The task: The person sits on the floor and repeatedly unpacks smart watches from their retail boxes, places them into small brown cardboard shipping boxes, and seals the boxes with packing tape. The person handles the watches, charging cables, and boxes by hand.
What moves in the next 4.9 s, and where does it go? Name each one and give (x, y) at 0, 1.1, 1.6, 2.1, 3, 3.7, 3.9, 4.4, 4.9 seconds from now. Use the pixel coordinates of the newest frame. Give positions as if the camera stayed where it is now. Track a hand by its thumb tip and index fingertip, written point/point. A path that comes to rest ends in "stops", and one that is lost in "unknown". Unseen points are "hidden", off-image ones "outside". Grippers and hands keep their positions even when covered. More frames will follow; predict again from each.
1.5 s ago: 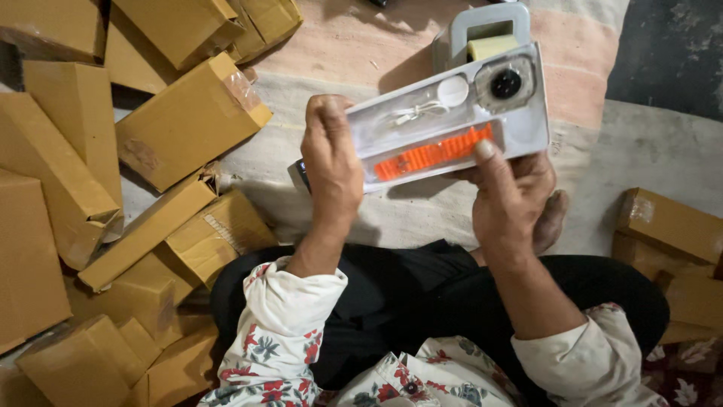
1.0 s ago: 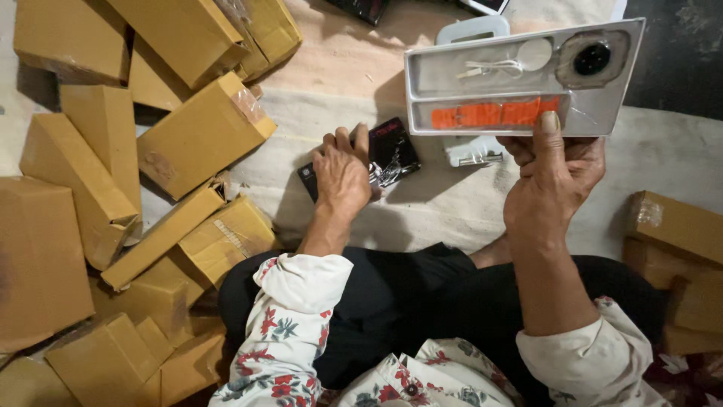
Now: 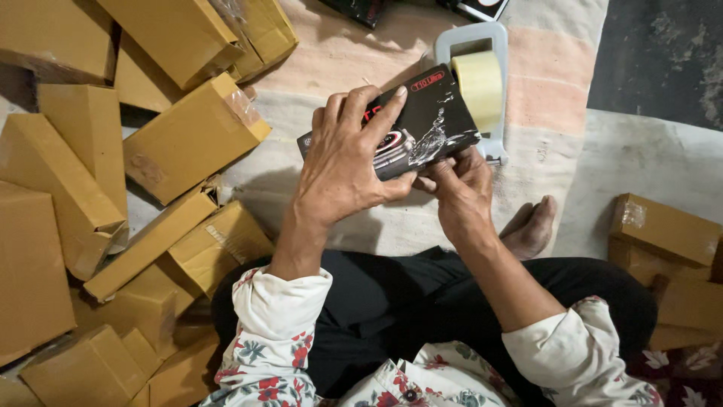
black ULTRA smart watch box: (398, 130) (421, 138) (391, 182) (392, 147) (402, 160) (399, 166) stops
small brown cardboard shipping box: (169, 34) (169, 34) (169, 34) (169, 34) (169, 34) (169, 34) (169, 34) (169, 34) outside
left hand: (409, 189)/(401, 93) (409, 145)/(335, 86) (430, 189)/(375, 156) (344, 117)/(356, 145) (363, 123)/(368, 147) (290, 115)/(255, 103) (302, 106)/(280, 106) (243, 97)/(235, 104) (199, 3)/(83, 1)
right hand: (434, 152)/(432, 139) (434, 151)/(498, 114) (443, 152)/(452, 137) (397, 171)/(407, 156) (406, 166)/(406, 161) (407, 162)/(406, 159) (407, 161)/(405, 158) (411, 162)/(408, 159) (414, 159)/(411, 161)

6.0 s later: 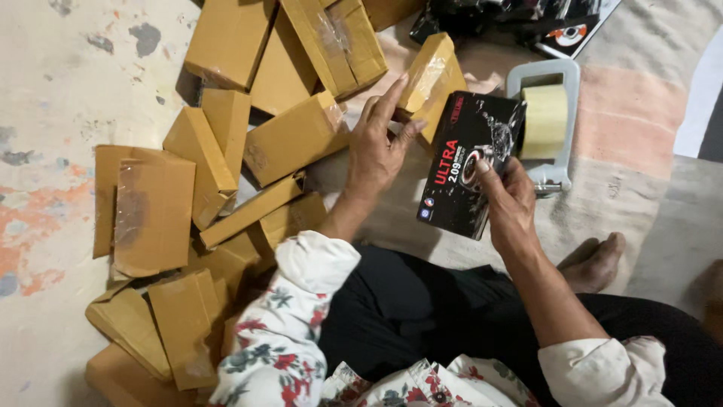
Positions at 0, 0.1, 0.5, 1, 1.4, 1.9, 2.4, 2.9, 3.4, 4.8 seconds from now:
black ULTRA smart watch box: (471, 164) (466, 168) (492, 145) (566, 115) (534, 118) (528, 113) (484, 134) (433, 125) (428, 126) hidden
small brown cardboard shipping box: (430, 81) (423, 87) (378, 91) (421, 155) (425, 122) (428, 123) (429, 103) (407, 112) (407, 111) (437, 219)
left hand: (422, 124)/(399, 81) (406, 110)/(393, 80) (342, 91)/(352, 96) (433, 126)/(424, 135) (426, 105)/(404, 108) (419, 129)/(409, 117) (411, 121)/(413, 115) (391, 111)/(401, 110) (404, 116)/(391, 102) (468, 178)/(469, 165)
right hand: (482, 164)/(480, 161) (475, 167)/(474, 163) (498, 165)/(499, 150) (564, 145)/(575, 129) (519, 155)/(546, 130) (521, 143)/(542, 127) (466, 154)/(510, 118) (432, 149)/(425, 126) (436, 153)/(463, 105) (498, 186)/(518, 166)

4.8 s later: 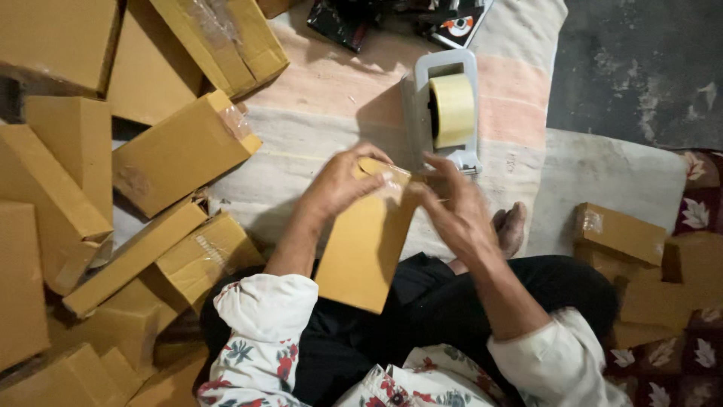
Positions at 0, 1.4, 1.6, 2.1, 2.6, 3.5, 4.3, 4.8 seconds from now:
small brown cardboard shipping box: (367, 235) (392, 245) (393, 245) (393, 243) (395, 242) (379, 166) (361, 167) (364, 168)
strip of clear packing tape: hidden (455, 181) (457, 180) (462, 210) (456, 205) (455, 230) (371, 188) (370, 191)
left hand: (387, 177)/(386, 162) (418, 197)/(419, 162) (420, 196)/(420, 160) (423, 196)/(425, 155) (423, 195)/(419, 163) (384, 182)/(342, 137) (371, 184)/(335, 145) (373, 183)/(344, 150)
right hand: (419, 184)/(433, 161) (470, 196)/(465, 209) (471, 198)/(467, 211) (468, 201)/(464, 215) (465, 197)/(457, 212) (462, 215)/(456, 228) (387, 174)/(385, 187) (381, 174)/(382, 187)

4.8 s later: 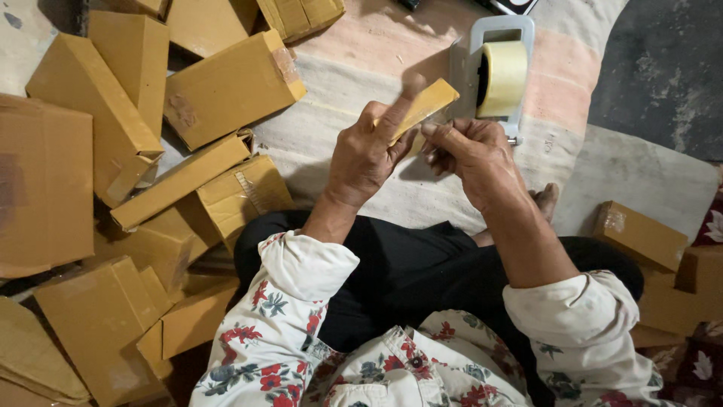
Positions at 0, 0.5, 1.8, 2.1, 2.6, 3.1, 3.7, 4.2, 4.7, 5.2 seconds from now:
small brown cardboard shipping box: (421, 113) (414, 112) (427, 124) (418, 130) (377, 145) (374, 142) (366, 139) (370, 120) (369, 114) (367, 121)
strip of clear packing tape: (417, 142) (413, 138) (411, 149) (419, 122) (339, 119) hidden hidden hidden hidden hidden
left hand: (422, 134)/(412, 87) (420, 132)/(382, 71) (415, 157)/(435, 102) (413, 127)/(411, 79) (343, 111)/(319, 95) (338, 95)/(324, 114) (339, 91)/(318, 95) (371, 100)/(326, 96) (379, 94)/(339, 89) (376, 91)/(338, 81)
right hand: (432, 126)/(429, 140) (434, 124)/(431, 142) (424, 139)/(424, 147) (421, 128)/(422, 139) (404, 177)/(407, 194) (392, 172)/(429, 136) (369, 182)/(394, 114) (380, 114)/(404, 82) (387, 101)/(405, 98) (387, 99)/(407, 97)

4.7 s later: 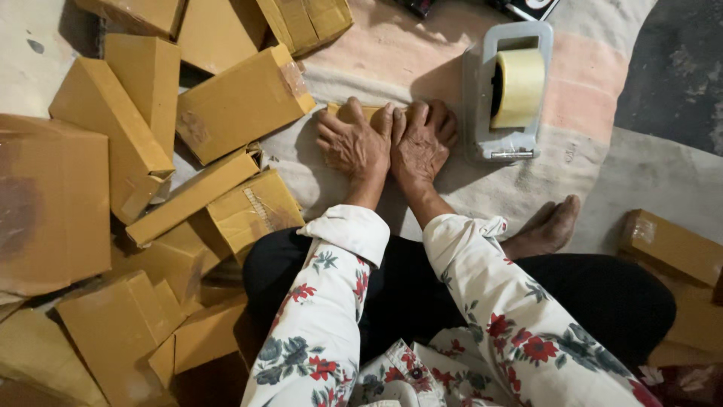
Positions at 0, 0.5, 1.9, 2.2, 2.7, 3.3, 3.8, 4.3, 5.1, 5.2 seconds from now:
small brown cardboard shipping box: (378, 127) (377, 134) (382, 130) (383, 128) (383, 137) (395, 147) (400, 134) (383, 123) (391, 130) (390, 129)
left hand: (388, 107)/(349, 103) (386, 105)/(348, 94) (375, 181)/(380, 98) (385, 178)/(386, 92) (376, 175)/(378, 97) (382, 173)/(371, 106) (391, 169)/(364, 134) (368, 103)/(343, 88) (379, 98)/(365, 96) (388, 98)/(364, 95)
right hand: (397, 114)/(414, 111) (397, 112)/(416, 110) (383, 174)/(397, 99) (386, 171)/(399, 90) (390, 178)/(392, 103) (404, 173)/(409, 106) (410, 176)/(429, 153) (401, 106)/(431, 91) (409, 103)/(424, 101) (410, 113)/(430, 97)

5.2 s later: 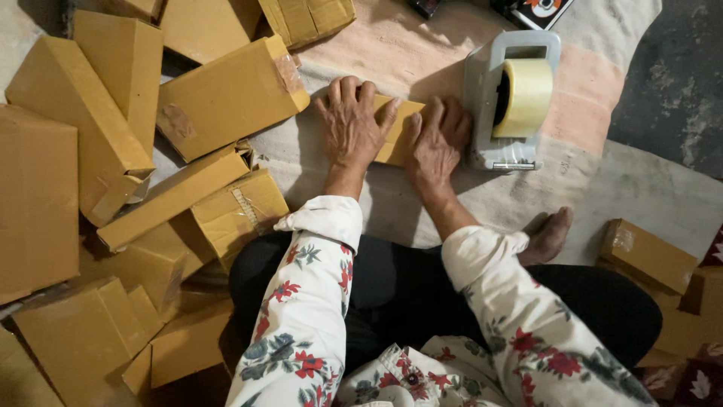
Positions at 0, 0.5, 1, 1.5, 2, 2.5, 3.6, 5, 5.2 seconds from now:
small brown cardboard shipping box: (393, 131) (395, 124) (395, 134) (394, 120) (390, 127) (394, 129) (395, 114) (398, 117) (392, 115)
left hand: (394, 100)/(369, 95) (376, 121)/(356, 134) (388, 74)/(383, 60) (397, 116)/(374, 81) (394, 146)/(353, 148) (399, 157)/(376, 161) (394, 88)/(363, 83) (397, 108)/(375, 81) (396, 104)/(368, 83)
right hand: (415, 116)/(435, 101) (388, 79)/(391, 46) (391, 73)/(391, 68) (403, 126)/(427, 97) (398, 162)/(429, 135) (422, 103)/(438, 84) (407, 102)/(442, 94) (403, 113)/(445, 98) (405, 107)/(444, 98)

